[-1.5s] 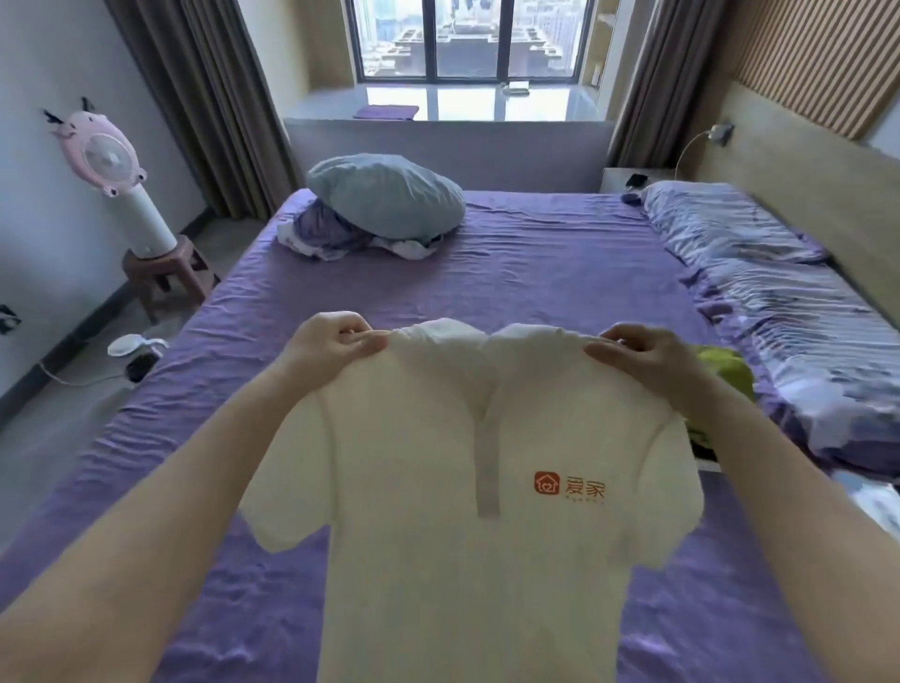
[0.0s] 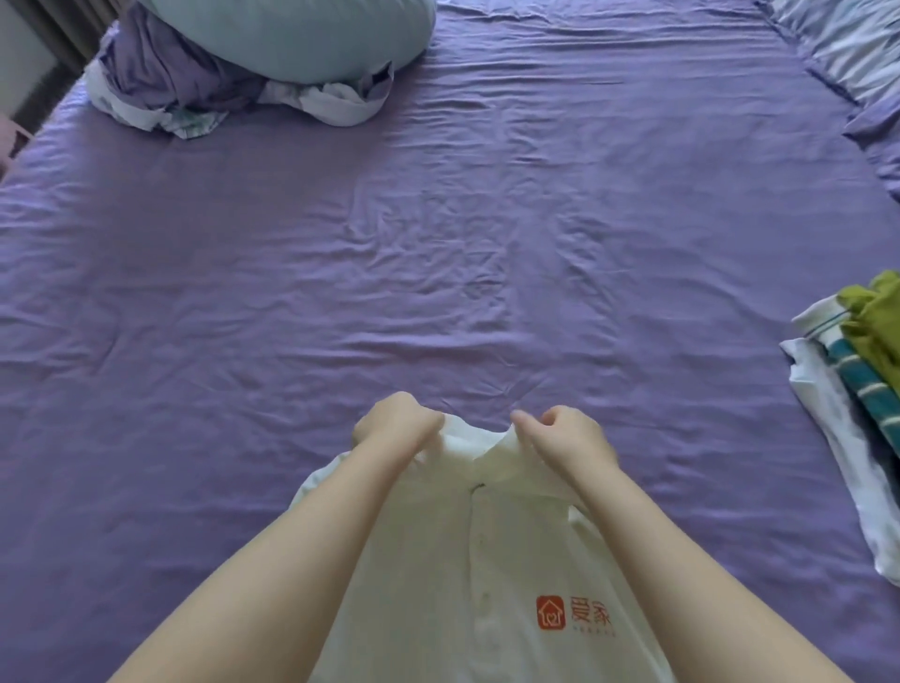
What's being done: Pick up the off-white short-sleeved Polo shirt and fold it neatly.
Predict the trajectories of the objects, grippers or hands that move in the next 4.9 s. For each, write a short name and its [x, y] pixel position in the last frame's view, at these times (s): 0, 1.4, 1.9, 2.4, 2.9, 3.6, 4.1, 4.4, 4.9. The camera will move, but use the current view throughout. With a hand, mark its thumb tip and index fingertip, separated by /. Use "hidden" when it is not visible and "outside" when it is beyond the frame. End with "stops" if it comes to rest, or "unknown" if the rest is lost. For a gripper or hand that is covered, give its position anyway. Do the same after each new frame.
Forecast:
off-white polo shirt: [485, 591] [448, 586] [462, 588] [466, 619] [480, 613] [474, 607] [487, 621] [486, 626] [497, 637]
left hand: [425, 428]/[418, 436] [397, 401]/[396, 406] [439, 474]/[398, 420] [397, 465]/[391, 441] [464, 421]/[444, 399] [420, 389]/[413, 387] [501, 433]/[486, 426] [524, 440]/[499, 432] [523, 398]/[502, 389]
right hand: [522, 412]/[536, 439] [439, 445]/[443, 433] [484, 365]/[488, 367] [505, 368]/[510, 374] [545, 462]/[566, 437] [536, 402]/[536, 401] [574, 447]/[572, 442] [566, 462]/[566, 432] [555, 480]/[560, 445]

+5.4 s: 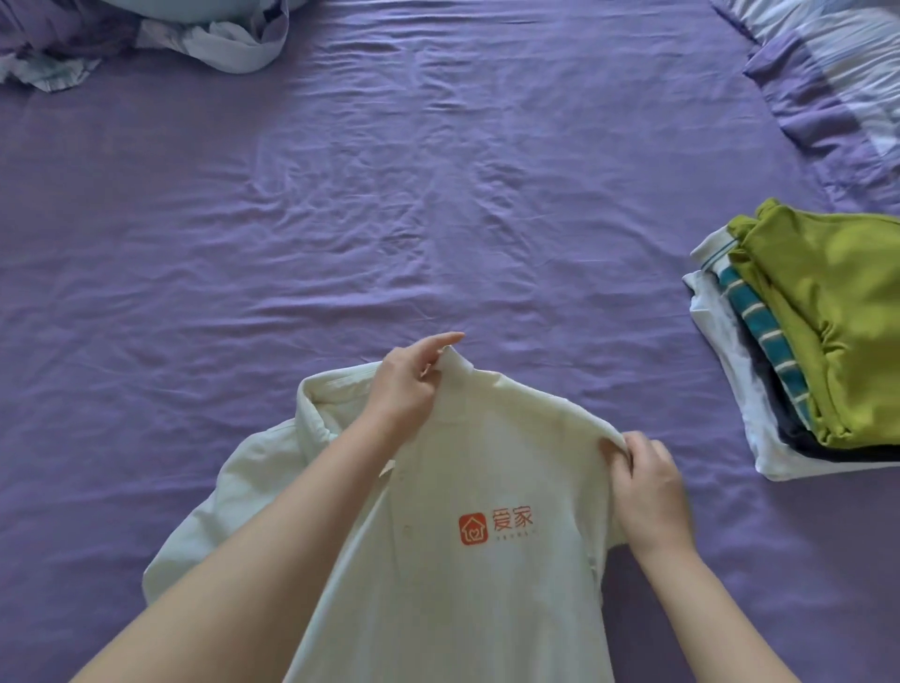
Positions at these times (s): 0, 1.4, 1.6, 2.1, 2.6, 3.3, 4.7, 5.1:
off-white polo shirt: [443, 563] [384, 622] [383, 618] [388, 596] [374, 599] [425, 618] outside outside
left hand: [430, 372]/[462, 331] [197, 562]/[206, 507] [148, 568]/[129, 565] [137, 511]/[151, 526] [102, 497]/[74, 517] [374, 557]/[399, 504] [546, 642]/[531, 578] outside
right hand: [609, 444]/[614, 463] [283, 400]/[276, 394] [297, 398]/[293, 389] [263, 423]/[273, 407] [261, 413]/[274, 405] [534, 525]/[542, 472] outside/[666, 609] outside

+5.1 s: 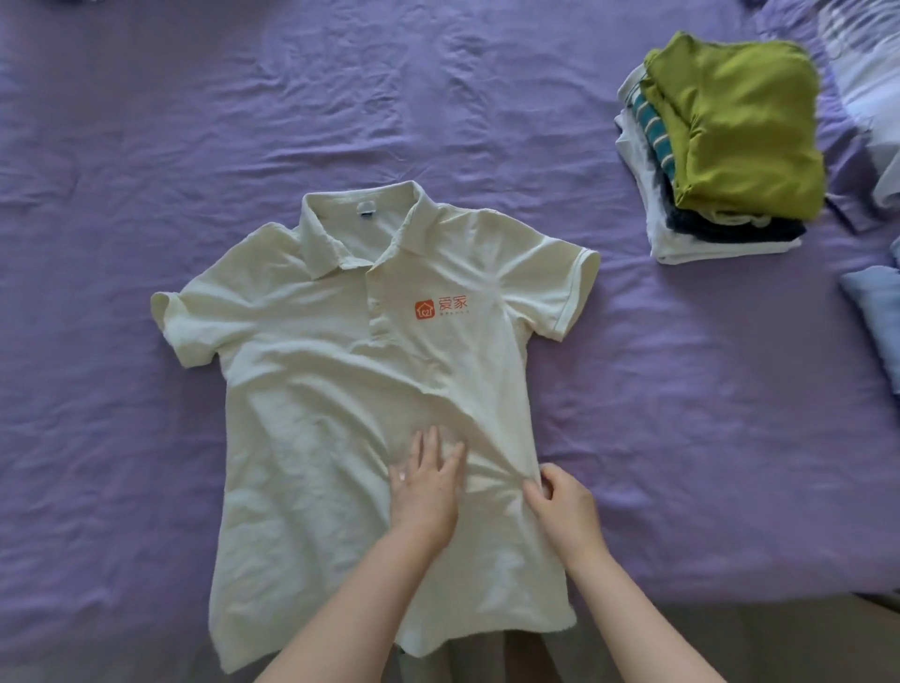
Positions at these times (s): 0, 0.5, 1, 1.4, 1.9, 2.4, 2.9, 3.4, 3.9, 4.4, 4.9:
off-white polo shirt: [382, 423] [387, 442] [379, 430] [384, 452] [369, 455] [347, 464] [352, 401] [343, 333] [304, 311] [341, 326] [376, 342]
left hand: [434, 478]/[458, 432] [368, 574]/[388, 521] [356, 590]/[369, 540] [256, 586]/[238, 546] [203, 609]/[192, 611] [181, 592]/[190, 572] [177, 401]/[178, 404] [204, 341]/[198, 350] [193, 336]/[180, 322] [243, 328]/[240, 293] [305, 305]/[285, 261]
right hand: [527, 484]/[537, 494] [556, 588]/[577, 584] [552, 613]/[573, 584] [389, 656]/[400, 637] [314, 617]/[322, 559] [262, 581]/[266, 547] [256, 402]/[252, 372] [236, 302]/[237, 263] [120, 302]/[155, 292] [240, 252]/[236, 234] [361, 314]/[353, 279]

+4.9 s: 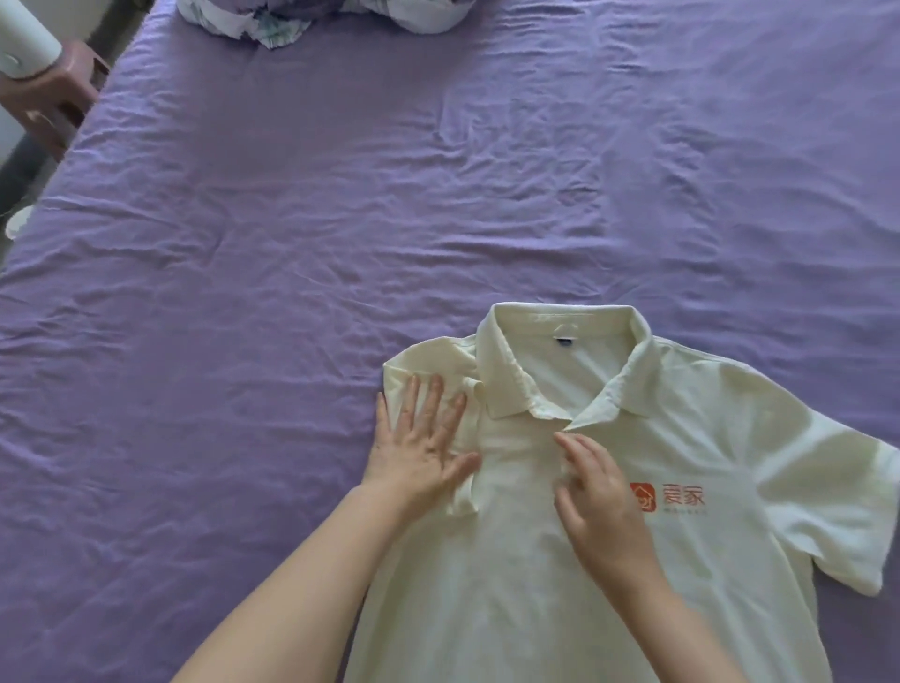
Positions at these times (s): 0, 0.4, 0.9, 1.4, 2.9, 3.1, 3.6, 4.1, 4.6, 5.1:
off-white polo shirt: [577, 528] [566, 544] [571, 542] [575, 579] outside outside outside [594, 545] [573, 468] [553, 471]
left hand: [474, 446]/[458, 384] [644, 478]/[649, 445] [775, 421]/[781, 437] [657, 510]/[680, 518] outside outside outside [394, 365]/[392, 415] [430, 336]/[415, 305] [645, 400]/[643, 353]
right hand: [560, 485]/[555, 434] [829, 519]/[860, 467] [849, 483]/outside [692, 534]/[693, 469] outside outside outside [738, 505]/[734, 514] [668, 342]/[685, 330] [746, 409]/[734, 391]

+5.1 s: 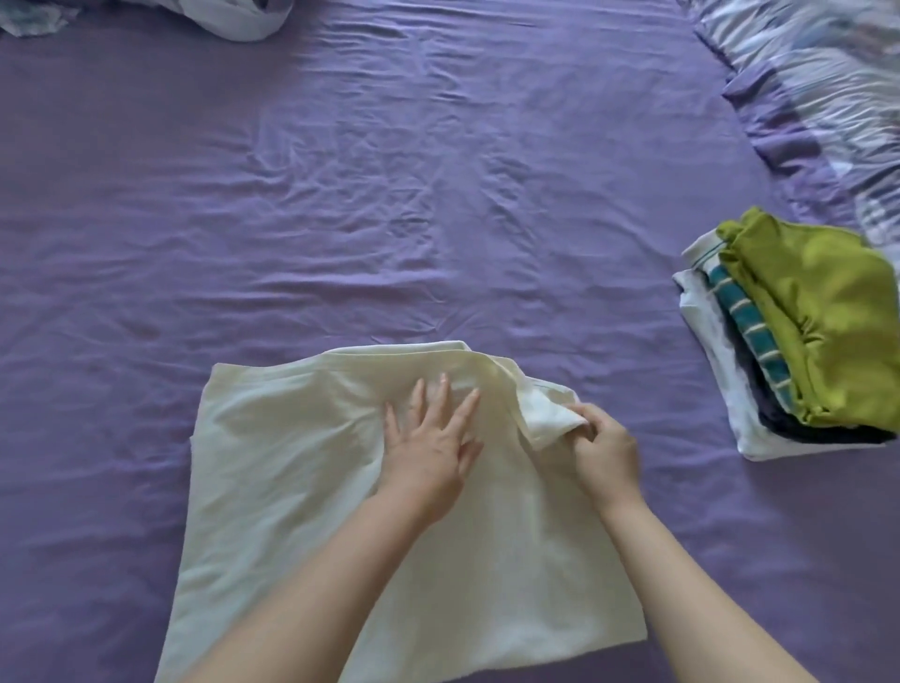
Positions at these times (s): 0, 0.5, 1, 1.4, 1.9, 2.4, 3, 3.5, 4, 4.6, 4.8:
off-white polo shirt: [408, 514] [407, 510] [337, 550] [319, 527] [312, 533] [293, 523] [301, 616] outside [309, 637] [337, 613] [356, 662]
left hand: [479, 434]/[476, 386] [508, 429]/[488, 358] [439, 427]/[447, 424] [263, 444]/[273, 426] [251, 419]/[270, 405] [219, 503]/[179, 467] outside outside [253, 622]/[241, 541] [289, 599]/[187, 563] [274, 597]/[265, 606]
right hand: [565, 428]/[555, 412] [562, 472]/[574, 455] [406, 517]/[387, 437] [265, 605]/[304, 512] [256, 612]/[281, 528] [288, 602]/[300, 556] outside outside [370, 600]/[385, 525] [391, 557]/[463, 526] [420, 578]/[433, 596]

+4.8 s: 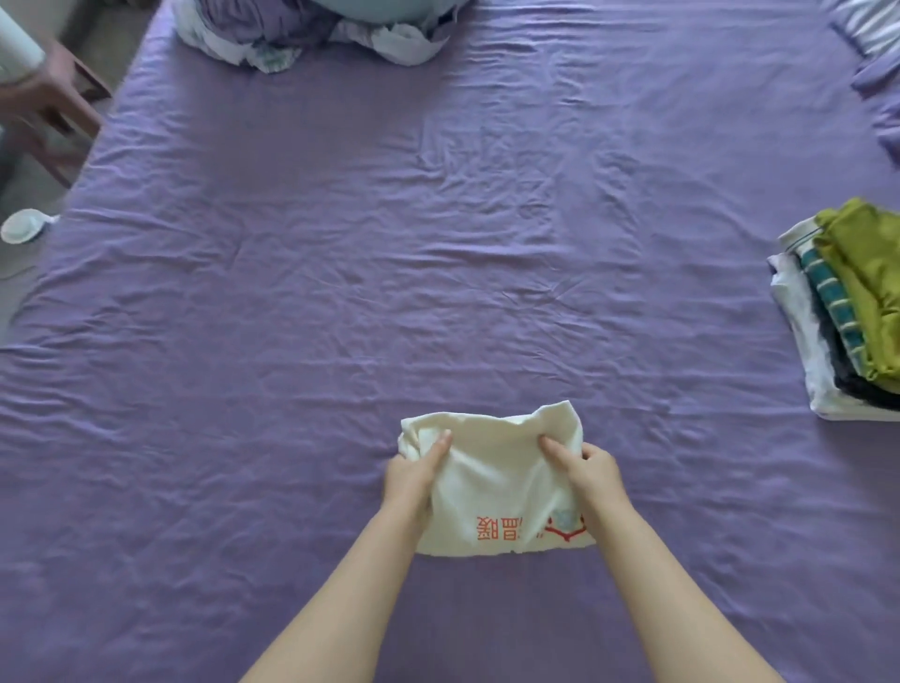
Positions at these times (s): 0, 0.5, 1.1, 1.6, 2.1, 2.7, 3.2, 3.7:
off-white polo shirt: [498, 482] outside outside outside outside outside outside outside
stack of folded clothes with olive-green top: [848, 310] [848, 310] [848, 310] [848, 310] [848, 310] [838, 341] outside outside
left hand: [453, 433]/[439, 446] [833, 469]/[807, 497] outside outside outside/[835, 262] outside/[873, 318] outside outside
right hand: [542, 438]/[547, 457] outside outside outside outside outside outside outside

